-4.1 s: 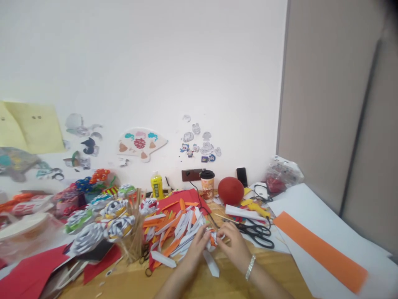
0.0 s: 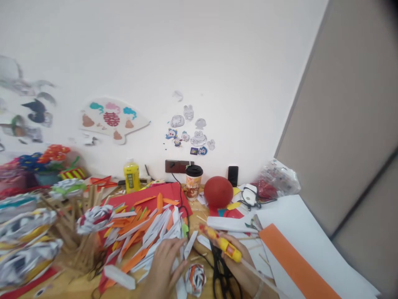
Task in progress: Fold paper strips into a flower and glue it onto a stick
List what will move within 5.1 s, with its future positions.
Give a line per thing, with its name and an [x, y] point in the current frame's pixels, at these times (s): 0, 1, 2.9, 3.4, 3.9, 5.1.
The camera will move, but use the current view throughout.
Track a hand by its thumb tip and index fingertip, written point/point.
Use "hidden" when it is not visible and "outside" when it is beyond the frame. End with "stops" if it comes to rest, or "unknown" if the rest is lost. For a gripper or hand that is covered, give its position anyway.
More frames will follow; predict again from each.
white and orange paper flower: [196, 280] [196, 280] [196, 280] [196, 280] [196, 280] [187, 251]
yellow hot glue gun: hidden [214, 257] hidden [213, 255] [215, 252] [226, 249]
left hand: [185, 262]/[187, 242] [169, 252]/[176, 251] [128, 233]/[137, 221] [130, 234]/[137, 229] unknown

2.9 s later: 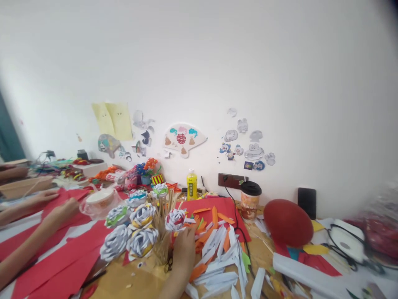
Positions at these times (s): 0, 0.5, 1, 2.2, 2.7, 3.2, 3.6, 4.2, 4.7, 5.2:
white and orange paper flower: outside outside outside [250, 283] [245, 281] [249, 284] [240, 265] [239, 266] [237, 261] [243, 266]

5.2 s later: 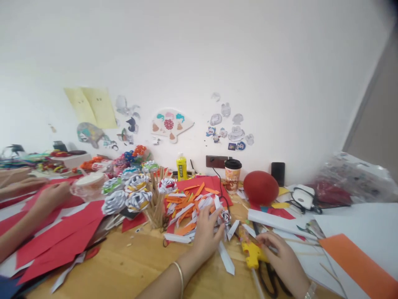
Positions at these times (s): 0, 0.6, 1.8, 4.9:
white and orange paper flower: [224, 219] [221, 225] hidden [223, 233]
left hand: [220, 225]/[222, 210] [213, 164]/[210, 171] [265, 199]/[262, 207] [220, 234]/[225, 218]
right hand: [263, 244]/[257, 241] [261, 244]/[257, 246] [294, 233]/[267, 220] unknown

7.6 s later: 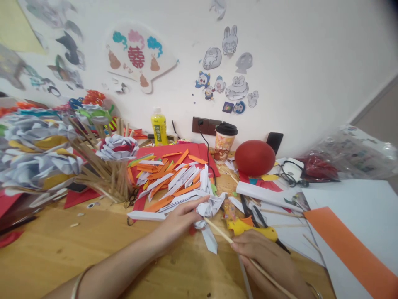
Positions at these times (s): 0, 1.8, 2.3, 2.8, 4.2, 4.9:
white and orange paper flower: [205, 213] [206, 212] hidden hidden [127, 95] [175, 150]
wooden stick: [249, 257] [227, 238] hidden hidden hidden [210, 196]
left hand: [203, 217]/[209, 197] [221, 283]/[223, 197] unknown
right hand: [247, 258]/[235, 250] [234, 255]/[220, 238] [229, 214]/[211, 201] [208, 204]/[196, 186] [270, 112]/[265, 117] [218, 213]/[205, 210]

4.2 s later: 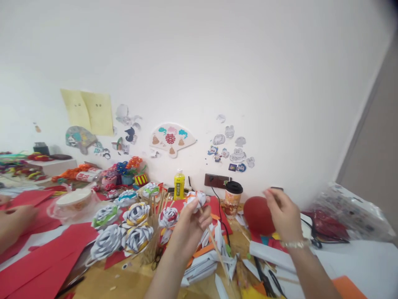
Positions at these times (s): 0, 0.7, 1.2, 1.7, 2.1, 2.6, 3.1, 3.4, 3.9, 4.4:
white and orange paper flower: [197, 202] [204, 215] [199, 245] [201, 248] [219, 253] [228, 263] [228, 272] stops
yellow hot glue gun: [250, 293] [250, 293] [250, 293] [250, 293] [262, 266] [267, 256] [251, 254] stops
wooden stick: [219, 256] [231, 256] [236, 279] outside stops
left hand: [200, 199]/[204, 202] [206, 213]/[208, 215] [201, 240]/[202, 240] [200, 241]/[205, 242] [216, 247]/[221, 246] [228, 266]/[227, 251] [227, 274]/[229, 260] [228, 275]/[231, 263] stops
right hand: [262, 194]/[260, 194] [239, 273]/[228, 271] outside/[242, 283] outside/[247, 289] [276, 292]/[258, 265] [269, 269]/[263, 271] [266, 292]/[257, 291] [266, 292]/outside [263, 291]/[256, 290] [264, 290]/outside

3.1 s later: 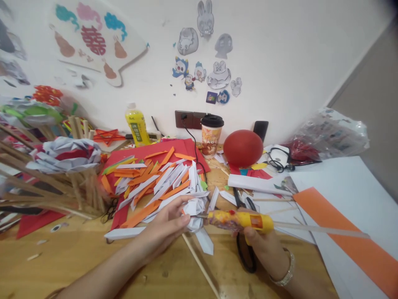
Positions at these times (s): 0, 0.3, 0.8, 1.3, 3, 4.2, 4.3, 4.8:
yellow hot glue gun: [241, 221] [241, 223] [242, 223] [240, 225] [255, 219] [250, 212] [247, 211] [245, 210]
left hand: [193, 217]/[198, 200] [193, 219]/[200, 203] stops
right hand: [244, 226]/[231, 223] [244, 226]/[234, 230] [239, 224]/[230, 221] [241, 224]/[234, 230] [266, 207]/[249, 231] [260, 200]/[235, 207] [260, 199]/[233, 203] [257, 212]/[236, 196]

